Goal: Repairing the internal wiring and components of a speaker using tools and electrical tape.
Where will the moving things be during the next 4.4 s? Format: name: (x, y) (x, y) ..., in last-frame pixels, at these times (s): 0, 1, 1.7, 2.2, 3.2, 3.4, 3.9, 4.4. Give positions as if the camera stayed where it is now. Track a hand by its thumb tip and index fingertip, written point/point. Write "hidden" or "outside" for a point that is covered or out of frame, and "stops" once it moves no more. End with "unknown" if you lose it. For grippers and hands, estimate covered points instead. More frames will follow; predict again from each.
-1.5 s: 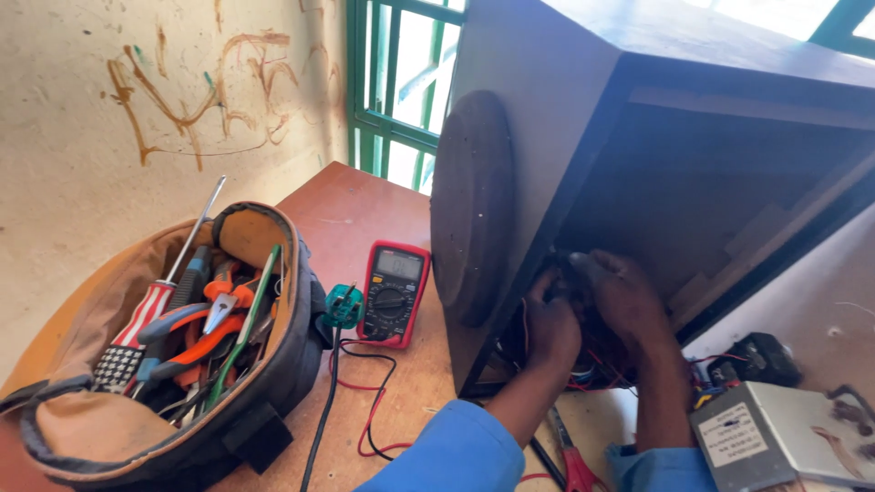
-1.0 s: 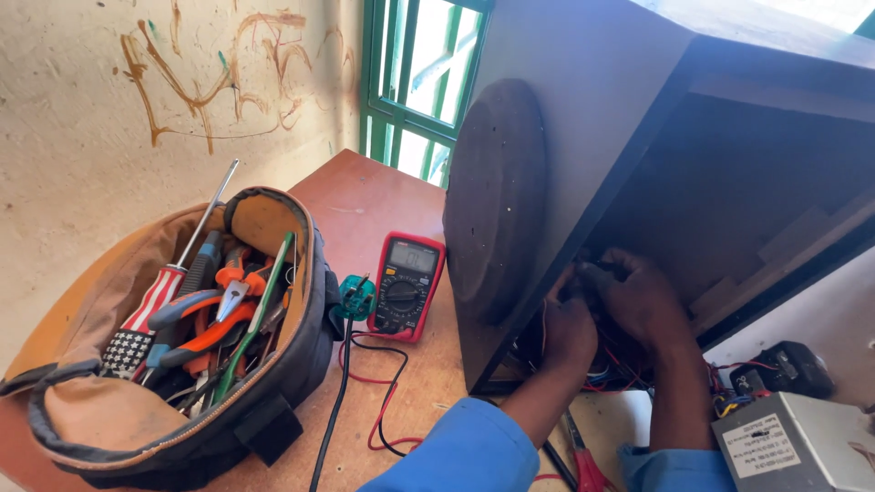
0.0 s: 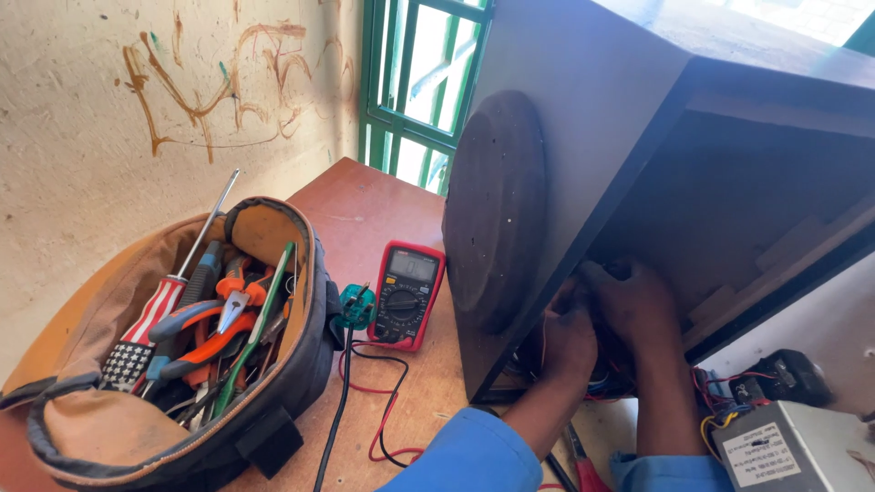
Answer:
left hand: (592, 281)/(597, 277) (596, 277)/(594, 273) (576, 251)/(558, 264) (593, 258)/(589, 263) (594, 240)/(585, 242) (592, 238)/(586, 240) (583, 250)/(578, 242) (595, 254)/(584, 242)
right hand: (582, 273)/(600, 269) (585, 263)/(583, 266) (585, 273)/(569, 268) (583, 288)/(582, 273) (600, 268)/(591, 270) (603, 269)/(593, 270) (601, 265)/(605, 266) (607, 270)/(594, 261)

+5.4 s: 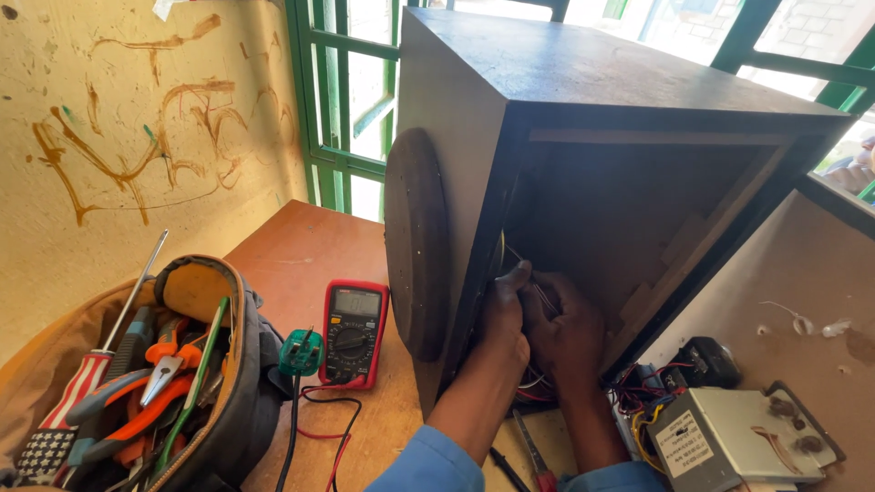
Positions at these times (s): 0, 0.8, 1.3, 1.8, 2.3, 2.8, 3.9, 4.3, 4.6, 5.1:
white speaker wire: (533, 380) (533, 380) (533, 380) (533, 380) (533, 380) (533, 380) (533, 380) (470, 385) (536, 281) (573, 314)
left hand: (531, 246)/(533, 266) (533, 277)/(540, 261) (535, 273)/(530, 264) (521, 253)/(525, 253) (517, 241)/(528, 238) (533, 279)/(534, 256) (582, 432)/(577, 411) (618, 465)/(618, 467) (594, 467)/(616, 449) (543, 411)/(517, 356)
right hand: (527, 286)/(527, 285) (543, 278)/(534, 280) (546, 285)/(551, 277) (535, 280)/(533, 276) (548, 276)/(542, 268) (561, 275)/(550, 274) (514, 283)/(514, 283) (506, 340)/(491, 330) (562, 287)/(546, 290) (614, 249)/(583, 281)

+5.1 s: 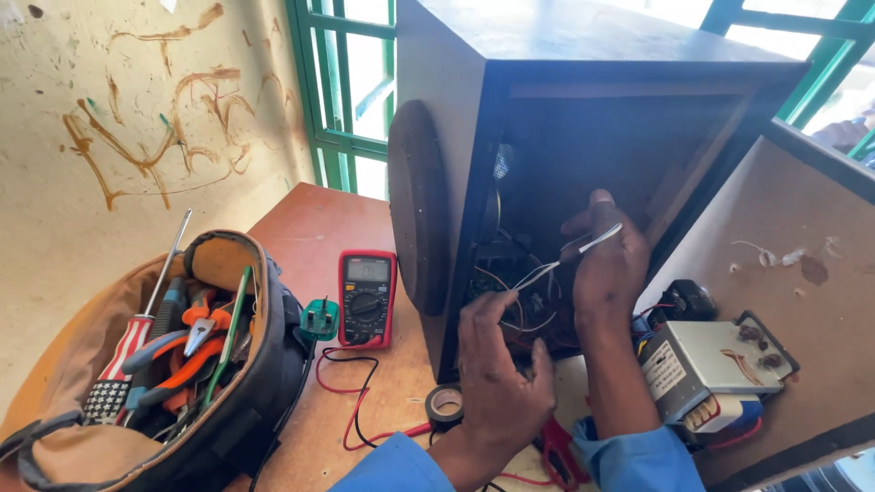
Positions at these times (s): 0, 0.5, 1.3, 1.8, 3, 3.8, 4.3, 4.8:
wooden back panel with transformer: (763, 290) (763, 290) (763, 290) (763, 290) (770, 294) (766, 299) (765, 299) (735, 285)
white speaker wire: (563, 260) (560, 270) (522, 281) (515, 286) (515, 286) (515, 286) (552, 348) (507, 296)
left hand: (537, 343)/(512, 295) (540, 343)/(507, 291) (523, 318)/(513, 307) (505, 292)/(459, 260) (474, 272)/(447, 244) (493, 291)/(458, 251) (516, 313)/(527, 302) (544, 361)/(571, 360)
right hand: (597, 196)/(571, 228) (554, 245)/(571, 241) (549, 299)/(565, 251) (690, 284)/(808, 242) (822, 252)/(805, 285) (803, 252)/(840, 239) (775, 262)/(785, 269) (802, 313)/outside

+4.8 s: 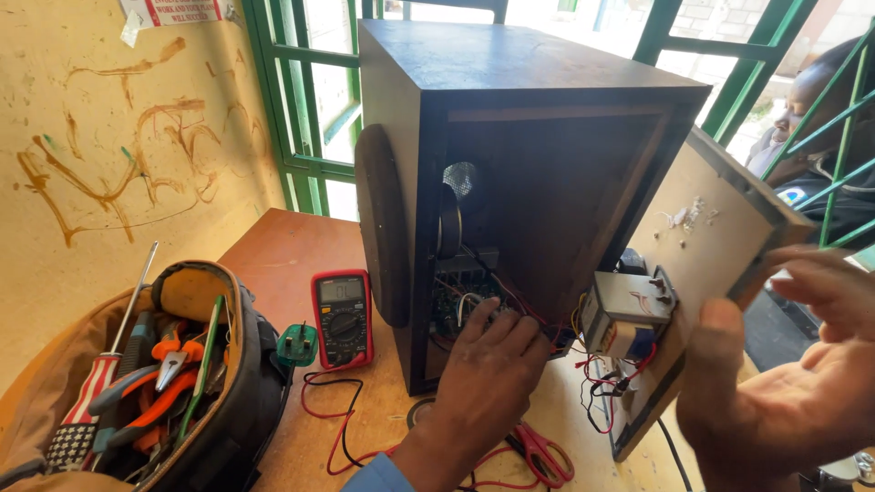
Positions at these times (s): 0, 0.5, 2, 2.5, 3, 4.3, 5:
white speaker wire: (472, 303) (486, 342) (502, 403) (499, 363) (506, 395) (508, 338) (526, 200)
left hand: (511, 363)/(535, 360) (538, 390)/(558, 379) (484, 366)/(514, 301) (473, 341)/(472, 323) (462, 374)/(483, 312) (464, 267)/(516, 282) (501, 285)/(514, 287)
right hand: (714, 295)/(801, 255) (633, 276)/(681, 241) (509, 297)/(508, 270) (503, 371)/(499, 344) (520, 422)/(522, 415) (535, 324)/(518, 332) (500, 234)/(502, 238)

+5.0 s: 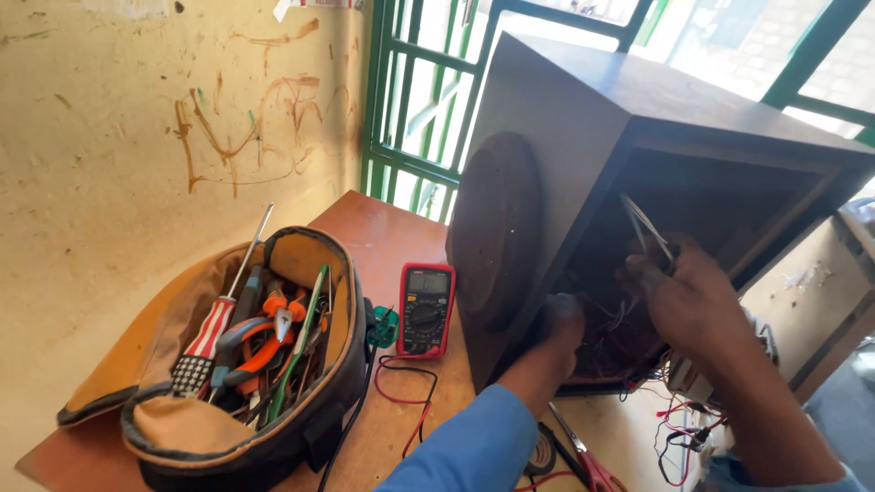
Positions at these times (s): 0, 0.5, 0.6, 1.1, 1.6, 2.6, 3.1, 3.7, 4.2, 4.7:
white speaker wire: (643, 230) (599, 261) (589, 271) (588, 295) (594, 290) (592, 299) (586, 296) (595, 276) (605, 293) (596, 293)
left hand: (578, 308)/(591, 312) (569, 265)/(597, 271) (582, 252)/(604, 262) (583, 272)/(597, 286) (592, 274)/(591, 276) (573, 287)/(589, 272) (571, 265)/(578, 267) (581, 239)/(593, 248) (594, 265)/(575, 271) (586, 268)/(572, 280)
right hand: (636, 259)/(633, 263) (593, 311)/(608, 300) (587, 307)/(598, 304) (585, 303)/(604, 303) (612, 301)/(606, 299) (598, 301)/(591, 316) (601, 303)/(594, 306) (617, 293)/(596, 307) (613, 293)/(600, 310) (603, 299)/(597, 317)

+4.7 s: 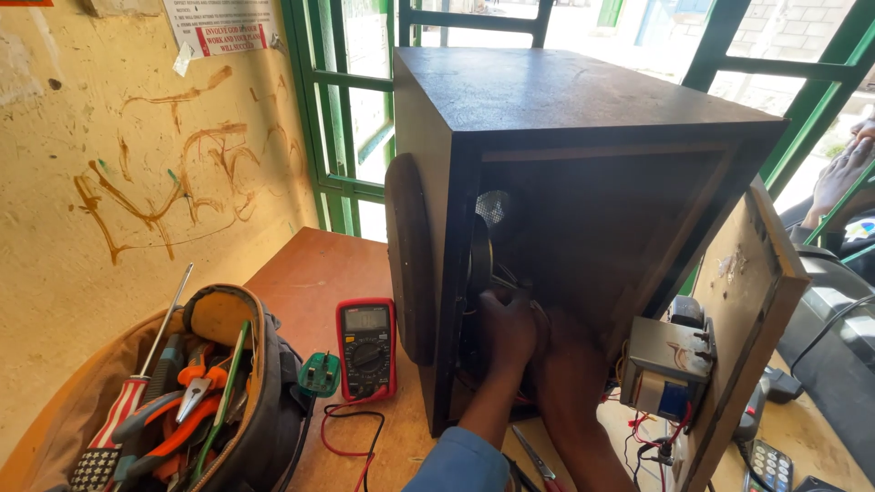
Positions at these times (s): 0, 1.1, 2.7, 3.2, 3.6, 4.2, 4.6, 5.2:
white speaker wire: (536, 309) (523, 294) (527, 314) (527, 314) (524, 298) (511, 277) (517, 280) (520, 278)
left hand: (524, 282)/(515, 296) (520, 282)/(527, 286) (492, 259)/(520, 267) (485, 251)/(515, 252) (489, 254)/(520, 255) (526, 292)/(537, 288) (533, 300)/(531, 295) (542, 294)/(527, 315)
right hand: (537, 317)/(538, 335) (541, 308)/(526, 300) (531, 321)/(530, 316) (528, 321)/(531, 315) (534, 316)/(536, 329) (531, 321)/(535, 310) (539, 316)/(539, 306) (538, 336)/(540, 310)

